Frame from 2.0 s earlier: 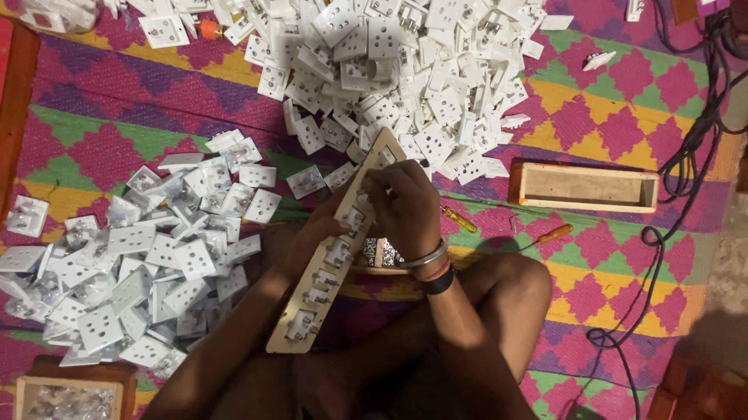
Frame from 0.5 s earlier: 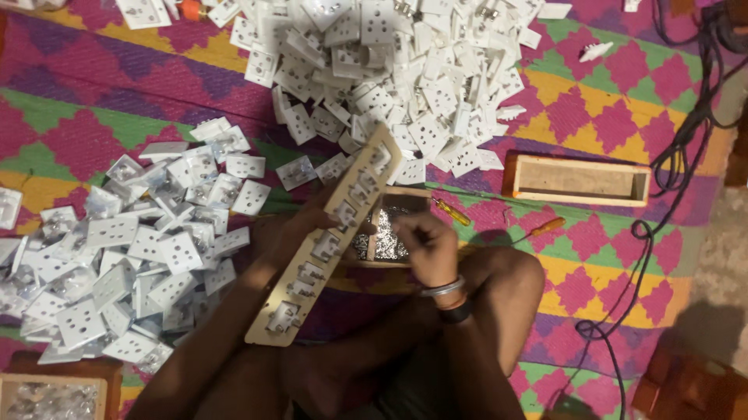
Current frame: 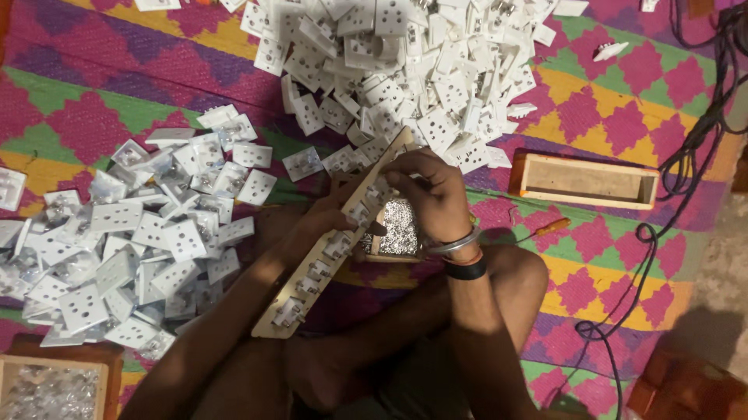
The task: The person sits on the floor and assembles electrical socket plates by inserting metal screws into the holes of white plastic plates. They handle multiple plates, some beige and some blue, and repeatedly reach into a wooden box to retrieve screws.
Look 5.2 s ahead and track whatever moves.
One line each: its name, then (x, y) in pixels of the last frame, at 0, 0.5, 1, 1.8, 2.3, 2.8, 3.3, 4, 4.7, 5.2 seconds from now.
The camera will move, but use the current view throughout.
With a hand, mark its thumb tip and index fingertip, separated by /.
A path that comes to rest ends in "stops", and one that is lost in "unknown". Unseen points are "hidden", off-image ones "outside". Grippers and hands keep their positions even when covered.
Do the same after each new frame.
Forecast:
long beige plate holding white sockets: (333, 241) (334, 242) (334, 246) (341, 247) (338, 243) (338, 246) (347, 234) (345, 226) stops
left hand: (348, 224)/(375, 189) (351, 228)/(375, 172) (351, 233)/(378, 176) (359, 238)/(388, 180) (360, 236)/(388, 178) (361, 236)/(391, 178) (352, 230)/(381, 183) (335, 231)/(368, 187) (328, 223)/(361, 174) (332, 225)/(363, 176)
right hand: (390, 179)/(386, 173) (389, 177)/(388, 170) (383, 185)/(392, 181) (403, 175)/(419, 176) (398, 177)/(418, 175) (404, 171)/(417, 170) (404, 156)/(421, 165) (404, 149)/(422, 159) (388, 239)/(391, 234) (388, 243)/(389, 235)

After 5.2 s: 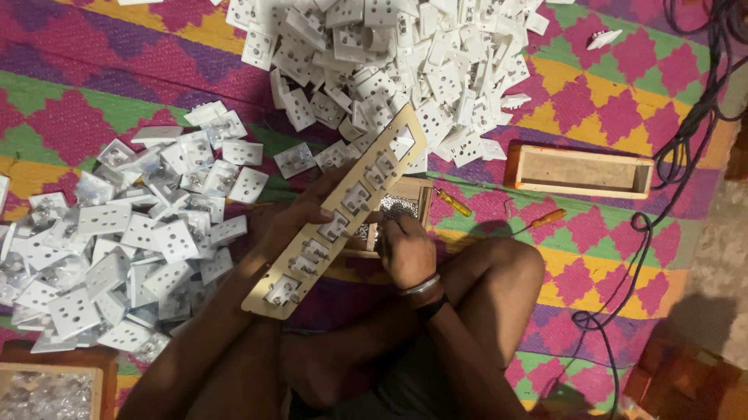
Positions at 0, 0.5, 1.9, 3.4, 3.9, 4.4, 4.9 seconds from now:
right hand: (383, 234)/(384, 226) (400, 199)/(397, 193) (401, 182)/(395, 202) (391, 231)/(399, 191) (395, 236)/(396, 198) (397, 233)/(391, 202) (399, 231)/(400, 194)

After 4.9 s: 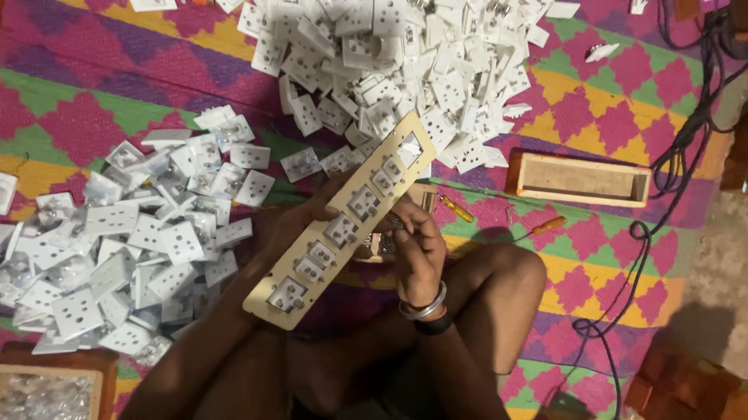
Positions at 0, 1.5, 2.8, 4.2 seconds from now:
long beige plate holding white sockets: (341, 224) (343, 238) stops
left hand: (332, 211)/(356, 172) (355, 233)/(382, 191) (359, 233)/(388, 191) (363, 238)/(388, 195)
right hand: (399, 233)/(401, 198) (400, 200)/(399, 194) (396, 189)/(400, 195) (405, 188)/(408, 171)

